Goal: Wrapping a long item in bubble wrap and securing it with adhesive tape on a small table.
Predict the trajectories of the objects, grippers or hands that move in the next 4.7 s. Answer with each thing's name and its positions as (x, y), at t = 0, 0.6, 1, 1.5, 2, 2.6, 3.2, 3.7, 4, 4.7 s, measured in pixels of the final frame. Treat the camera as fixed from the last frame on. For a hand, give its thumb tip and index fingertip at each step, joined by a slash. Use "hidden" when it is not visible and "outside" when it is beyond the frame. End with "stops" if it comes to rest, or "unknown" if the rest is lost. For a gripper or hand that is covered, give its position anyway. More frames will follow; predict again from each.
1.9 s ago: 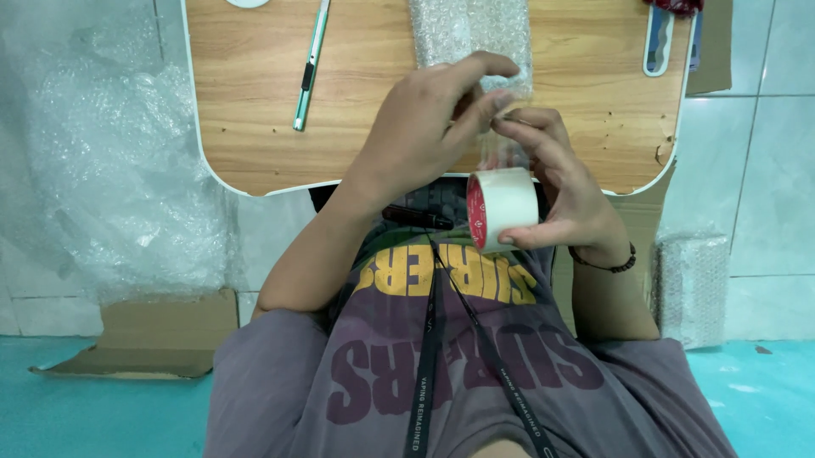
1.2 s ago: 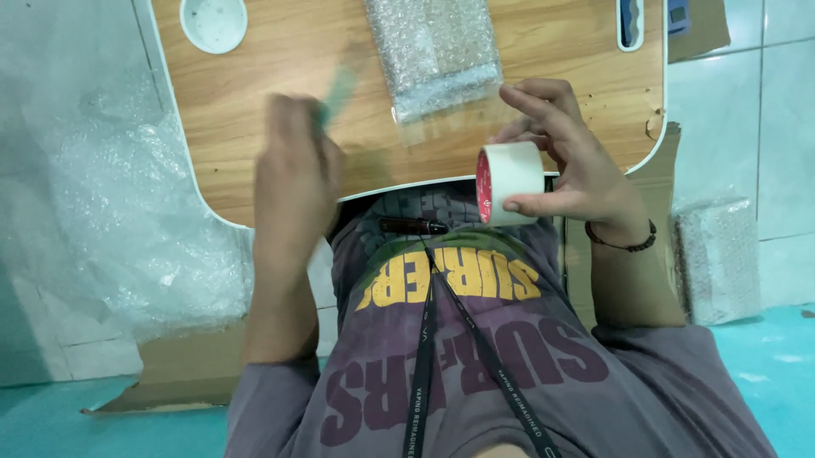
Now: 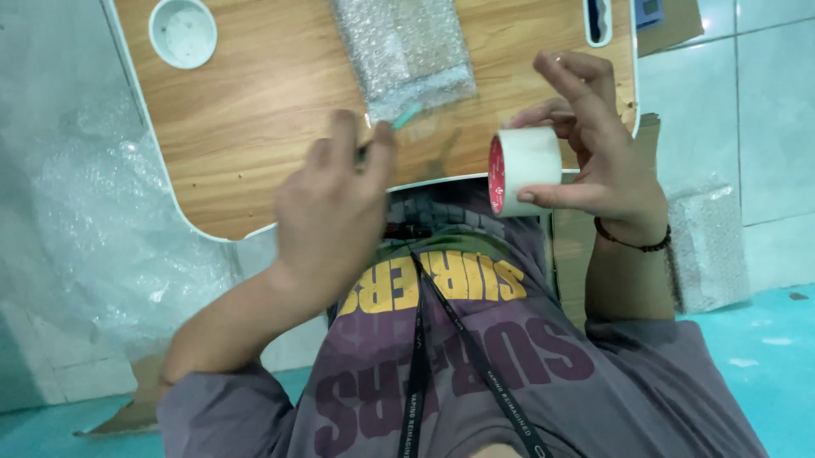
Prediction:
roll of clear tape with red core: (525, 172) (566, 86) (598, 89) stops
green utility knife: (379, 137) (229, 90) (231, 111) stops
left hand: (361, 165)/(372, 119) (233, 119)/(217, 87) (445, 214)/(426, 177) (439, 203)/(444, 189) (461, 218)/(469, 195) (474, 230)/(474, 216) (446, 207)/(449, 202) (451, 220)/(455, 212) (452, 221)/(448, 222) (468, 259)/(477, 252)
right hand: (515, 199)/(539, 63) (536, 110)/outside (458, 200)/(452, 180) (448, 208)/(442, 186) (461, 224)/(458, 202) (481, 218)/(463, 226) (458, 196)/(429, 228) (468, 203)/(467, 192) (461, 210)/(463, 207) (486, 254)/(474, 222)

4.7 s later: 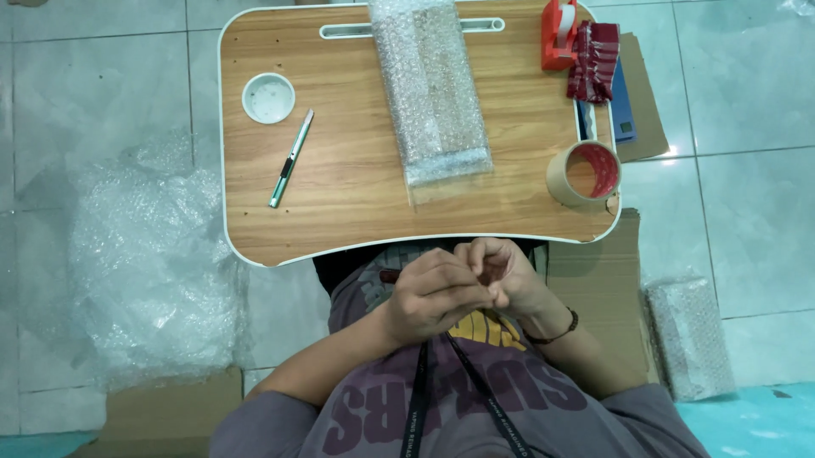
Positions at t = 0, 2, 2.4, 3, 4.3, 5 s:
long bubble-wrapped package: (432, 87) (432, 87) (432, 87) (432, 87) (433, 115) (431, 118)
left hand: (483, 290)/(489, 288) (401, 257)/(406, 249) (401, 255)/(399, 242) (420, 275)/(398, 290) (419, 155)/(386, 116) (411, 154)/(392, 134)

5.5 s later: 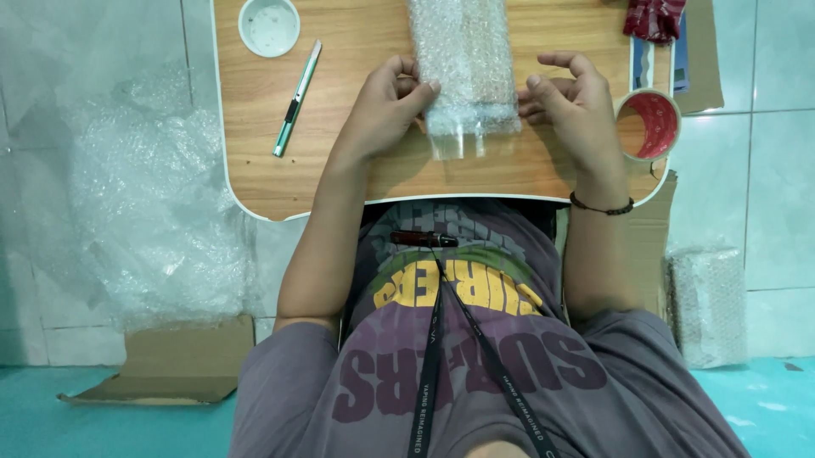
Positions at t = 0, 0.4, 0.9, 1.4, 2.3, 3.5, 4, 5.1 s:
long bubble-wrapped package: (462, 48) (473, 53) (479, 59) (481, 55) (456, 58) (448, 75) stops
left hand: (434, 87)/(430, 79) (431, 100)/(434, 94) (428, 133)/(435, 83) (429, 139)/(436, 83) (418, 89)/(428, 77) (454, 190)/(448, 149) (426, 155)/(427, 148) (421, 157)/(423, 141)
right hand: (536, 79)/(541, 60) (520, 102)/(526, 70) (528, 102)/(531, 71) (532, 100)/(535, 67) (535, 105)/(524, 74) (489, 156)/(502, 158) (499, 148)/(507, 150) (476, 150)/(475, 134)

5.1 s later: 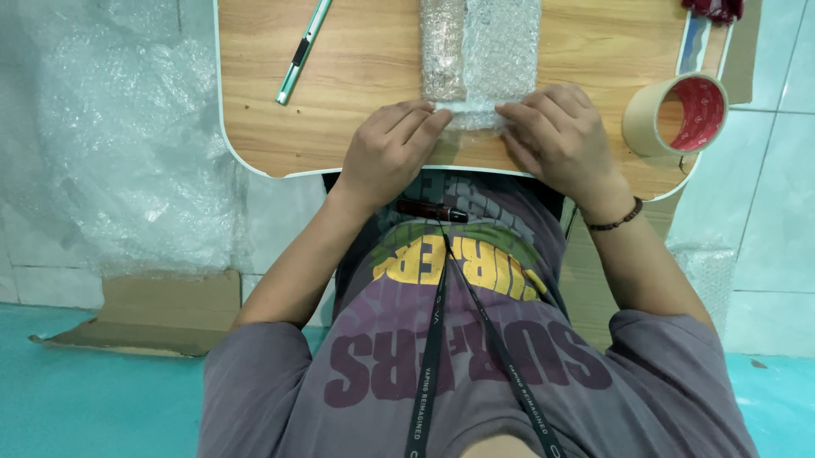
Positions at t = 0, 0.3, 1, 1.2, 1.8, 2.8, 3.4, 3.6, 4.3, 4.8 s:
left hand: (440, 128)/(445, 110) (448, 123)/(444, 125) (445, 110)/(438, 108) (442, 124)/(437, 123) (453, 141)/(459, 128) (447, 140)/(455, 129) (452, 108)/(453, 103) (450, 102)/(452, 103) (452, 124)/(452, 126) (451, 112)/(462, 113)
right hand: (499, 126)/(501, 108) (485, 119)/(482, 117) (510, 126)/(521, 114) (511, 125)/(516, 119) (504, 129)/(506, 120) (524, 138)/(529, 127) (533, 103)/(531, 97) (532, 99)/(532, 96) (529, 96)/(528, 96) (525, 108)/(522, 107)

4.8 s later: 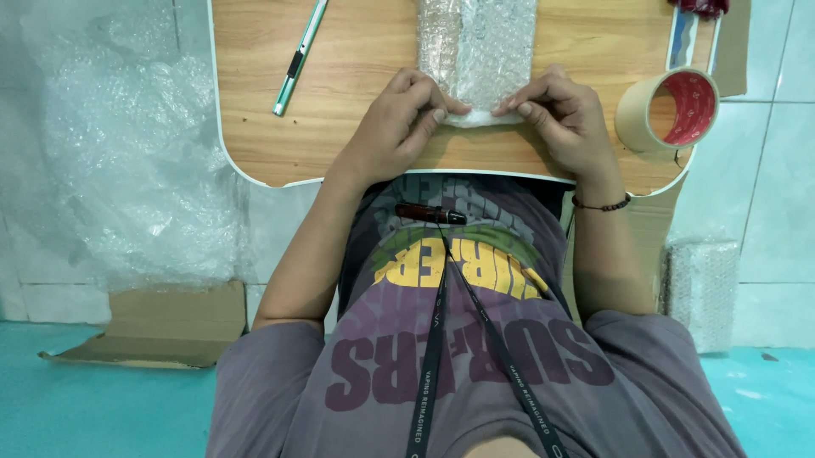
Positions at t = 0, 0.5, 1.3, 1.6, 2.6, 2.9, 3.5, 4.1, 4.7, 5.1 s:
long bubble-wrapped package: (476, 45) (474, 43) (465, 36) (467, 36) (469, 35) (468, 29) (468, 31) (469, 33) stops
left hand: (442, 114)/(453, 115) (438, 95)/(439, 99) (428, 75)/(428, 77) (430, 74)/(431, 76) (433, 65)/(426, 71) (430, 65)/(422, 74) (430, 64)/(422, 72) (428, 58)/(420, 67) (426, 59)/(419, 67) (433, 71)/(422, 79)
right hand: (516, 108)/(514, 107) (522, 92)/(520, 88) (507, 78)/(510, 69) (509, 71)/(511, 63) (506, 69)/(516, 61) (501, 63)/(516, 63) (502, 62)/(515, 59) (507, 53)/(519, 52) (507, 53)/(537, 30) (514, 75)/(537, 25)

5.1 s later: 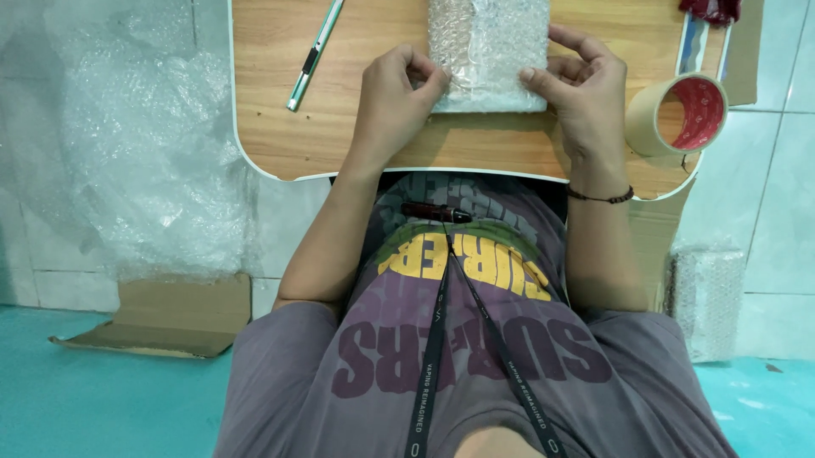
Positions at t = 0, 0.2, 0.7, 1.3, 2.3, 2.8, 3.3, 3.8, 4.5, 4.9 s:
long bubble-wrapped package: (488, 38) (493, 43) (498, 57) (502, 62) (494, 60) stops
left hand: (446, 72)/(435, 80) (450, 82)/(438, 88) (455, 107)/(453, 98) (454, 113)/(456, 103) (449, 117)/(450, 108) (445, 112)/(446, 105) (445, 114)/(446, 106) (446, 113)/(448, 104) (446, 115)/(447, 106) (448, 120)/(447, 113)
right hand: (525, 78)/(548, 31) (533, 83)/(555, 36) (548, 104)/(568, 61) (559, 106)/(569, 59) (561, 109)/(557, 107) (569, 116)/(561, 116) (581, 102)/(565, 106) (580, 96)/(568, 103) (568, 104)/(558, 107) (577, 89)/(553, 95)

